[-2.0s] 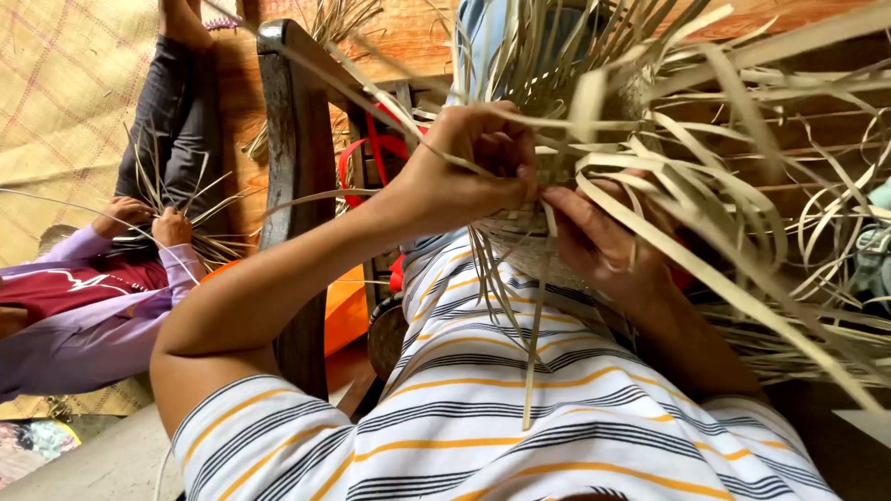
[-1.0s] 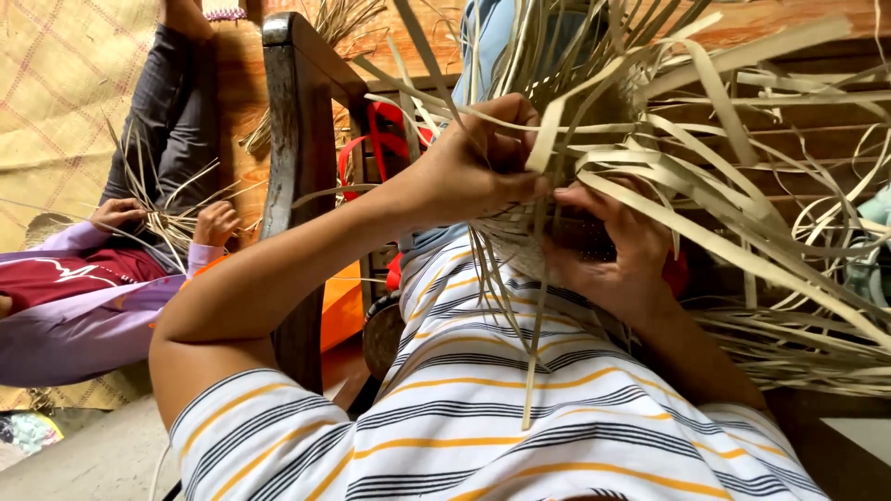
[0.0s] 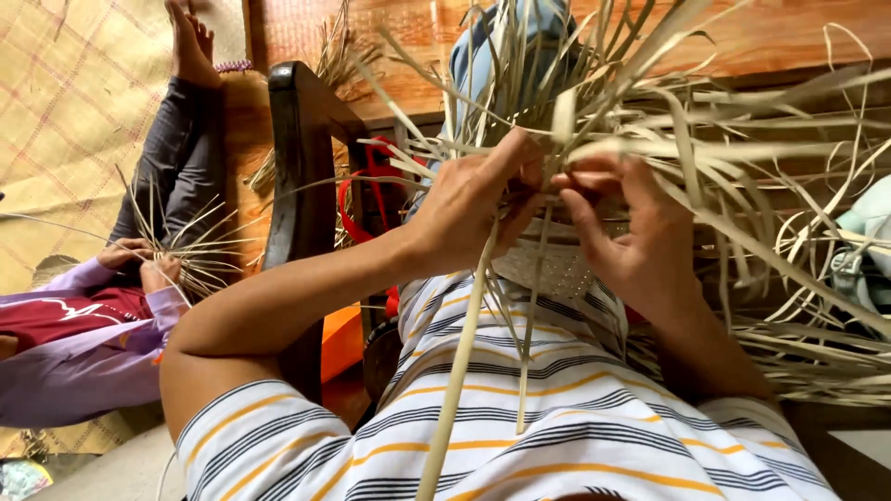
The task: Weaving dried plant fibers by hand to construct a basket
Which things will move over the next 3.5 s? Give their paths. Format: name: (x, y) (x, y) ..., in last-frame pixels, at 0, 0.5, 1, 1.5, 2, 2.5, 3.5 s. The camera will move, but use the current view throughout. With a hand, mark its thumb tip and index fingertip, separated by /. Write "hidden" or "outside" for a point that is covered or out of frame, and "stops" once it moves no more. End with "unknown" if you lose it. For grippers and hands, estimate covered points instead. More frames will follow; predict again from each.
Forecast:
partly woven straw basket: (560, 202) (548, 202) (539, 199) (539, 194) (539, 194) (547, 200) (563, 199)
left hand: (531, 195)/(527, 177) (517, 197)/(518, 161) (524, 186)/(510, 153) (522, 198)/(506, 168) (533, 203)/(523, 165) (521, 199)/(533, 185) (549, 201)/(557, 186)
right hand: (565, 194)/(574, 170) (547, 210)/(551, 218) (555, 207)/(581, 182) (525, 237)/(536, 196) (535, 234)/(534, 199) (581, 211)/(565, 196) (580, 203)/(597, 197)

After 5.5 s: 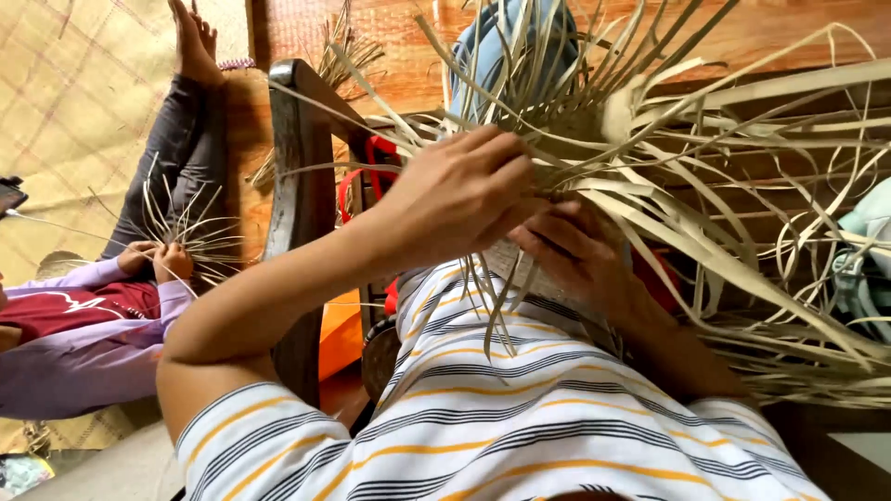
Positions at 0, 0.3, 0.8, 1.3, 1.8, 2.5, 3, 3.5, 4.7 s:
partly woven straw basket: (554, 192) (554, 194) (537, 191) (536, 190) (535, 194) (535, 193) (528, 194) (516, 191) (539, 189)
left hand: (540, 199)/(520, 186) (545, 202)/(521, 203) (542, 184)/(519, 190) (533, 189)/(528, 180) (520, 191)/(521, 163) (514, 161)/(507, 165) (502, 200)/(486, 201) (498, 201)/(478, 202) (509, 218)/(490, 220)
right hand: (526, 234)/(516, 224) (510, 248)/(501, 245) (620, 274)/(568, 217) (558, 199)/(563, 181) (535, 197)/(545, 173) (537, 188)/(538, 168) (517, 213)/(527, 208) (519, 213)/(525, 212) (521, 198)/(517, 171)

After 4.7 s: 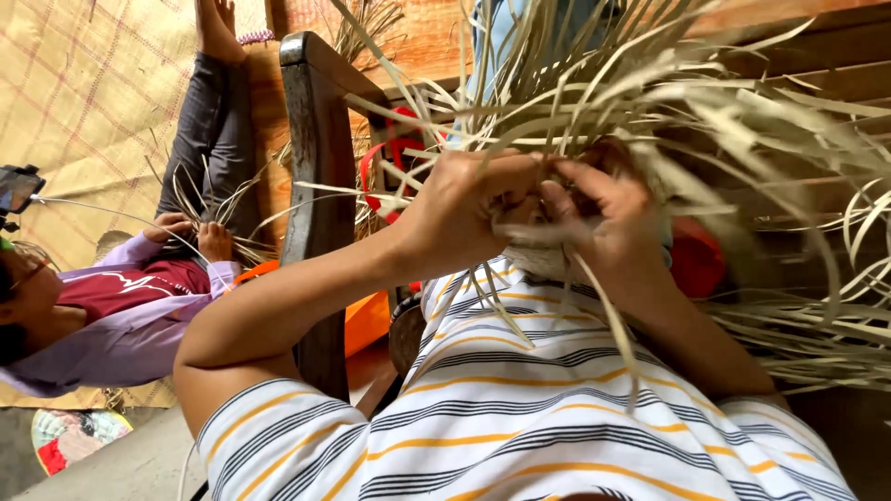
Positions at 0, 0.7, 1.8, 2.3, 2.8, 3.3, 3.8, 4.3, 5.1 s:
left hand: (526, 206)/(505, 211) (537, 184)/(525, 159) (483, 194)/(527, 160) (529, 204)/(546, 154) (528, 190)/(555, 178) (539, 186)/(559, 188) (534, 177)/(556, 173) (551, 181)/(565, 180) (523, 195)/(544, 181)
right hand: (540, 184)/(536, 153) (540, 220)/(533, 197) (557, 225)/(547, 189) (545, 187)/(583, 171) (571, 193)/(580, 172) (577, 169)/(608, 160) (579, 183)/(602, 161) (570, 184)/(571, 190) (557, 194)/(571, 189)

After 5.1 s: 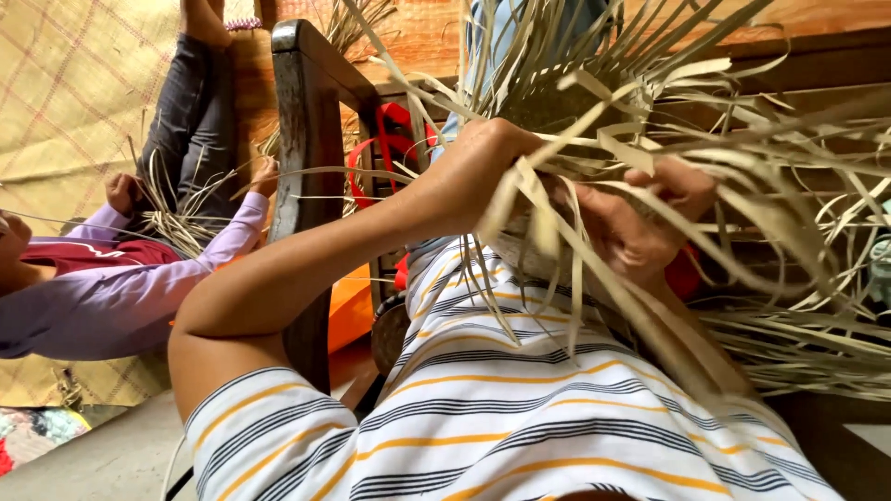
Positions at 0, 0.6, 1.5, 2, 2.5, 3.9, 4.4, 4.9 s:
left hand: (523, 194)/(544, 182) (553, 199)/(554, 191) (557, 210)/(566, 194) (558, 194)/(576, 177) (569, 187)/(569, 181) (540, 206)/(554, 186) (540, 186)/(538, 179) (506, 139)/(510, 137)
right hand: (560, 194)/(574, 190) (556, 210)/(570, 197) (598, 197)/(588, 182) (604, 190)/(632, 178) (582, 222)/(571, 201) (570, 195)/(576, 179) (561, 188)/(560, 176) (552, 187)/(547, 179)

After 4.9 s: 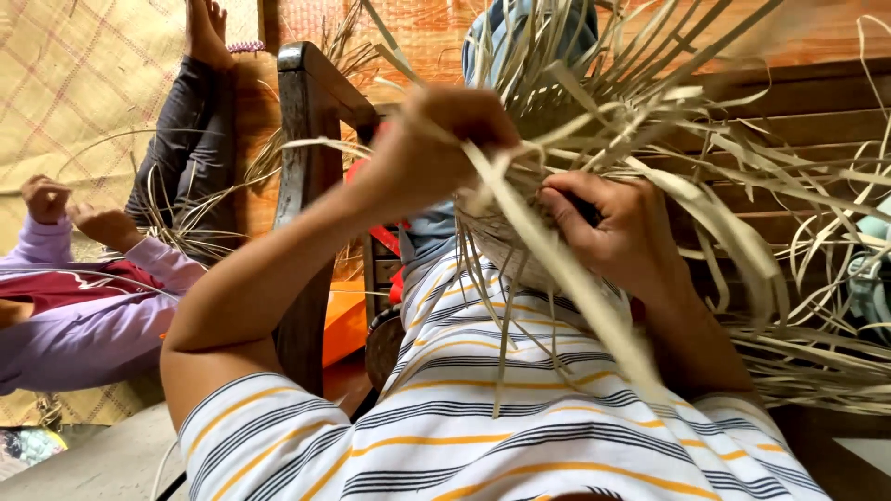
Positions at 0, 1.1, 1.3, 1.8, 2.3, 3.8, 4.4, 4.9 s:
left hand: (502, 145)/(506, 143) (525, 188)/(512, 190) (525, 191)/(509, 196) (509, 196)/(512, 196) (526, 183)/(502, 198) (530, 187)/(514, 198) (542, 190)/(526, 208) (541, 188)/(531, 205)
right hand: (545, 192)/(540, 185) (539, 234)/(545, 226) (523, 241)/(528, 224) (530, 181)/(521, 172) (553, 185)/(557, 187) (539, 226)/(543, 220) (566, 236)/(557, 238) (563, 216)/(566, 201)

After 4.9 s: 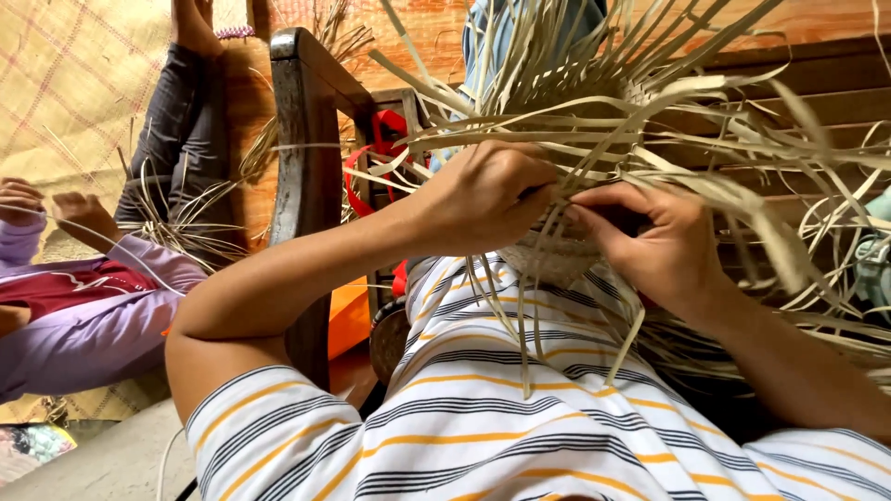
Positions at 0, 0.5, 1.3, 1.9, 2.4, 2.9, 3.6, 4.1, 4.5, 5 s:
left hand: (550, 187)/(540, 204) (552, 202)/(531, 209) (543, 194)/(532, 206) (538, 186)/(528, 204) (537, 185)/(505, 193) (543, 189)/(524, 205) (563, 204)/(533, 211) (561, 192)/(561, 195) (548, 185)/(547, 185) (562, 194)/(548, 188)
right hand: (571, 214)/(575, 199) (575, 205)/(576, 196) (559, 193)/(575, 179) (548, 201)/(546, 206) (532, 212)/(543, 201) (548, 204)/(548, 204) (578, 187)/(592, 180) (576, 185)/(585, 174) (570, 209)/(569, 207) (565, 219)/(569, 199)

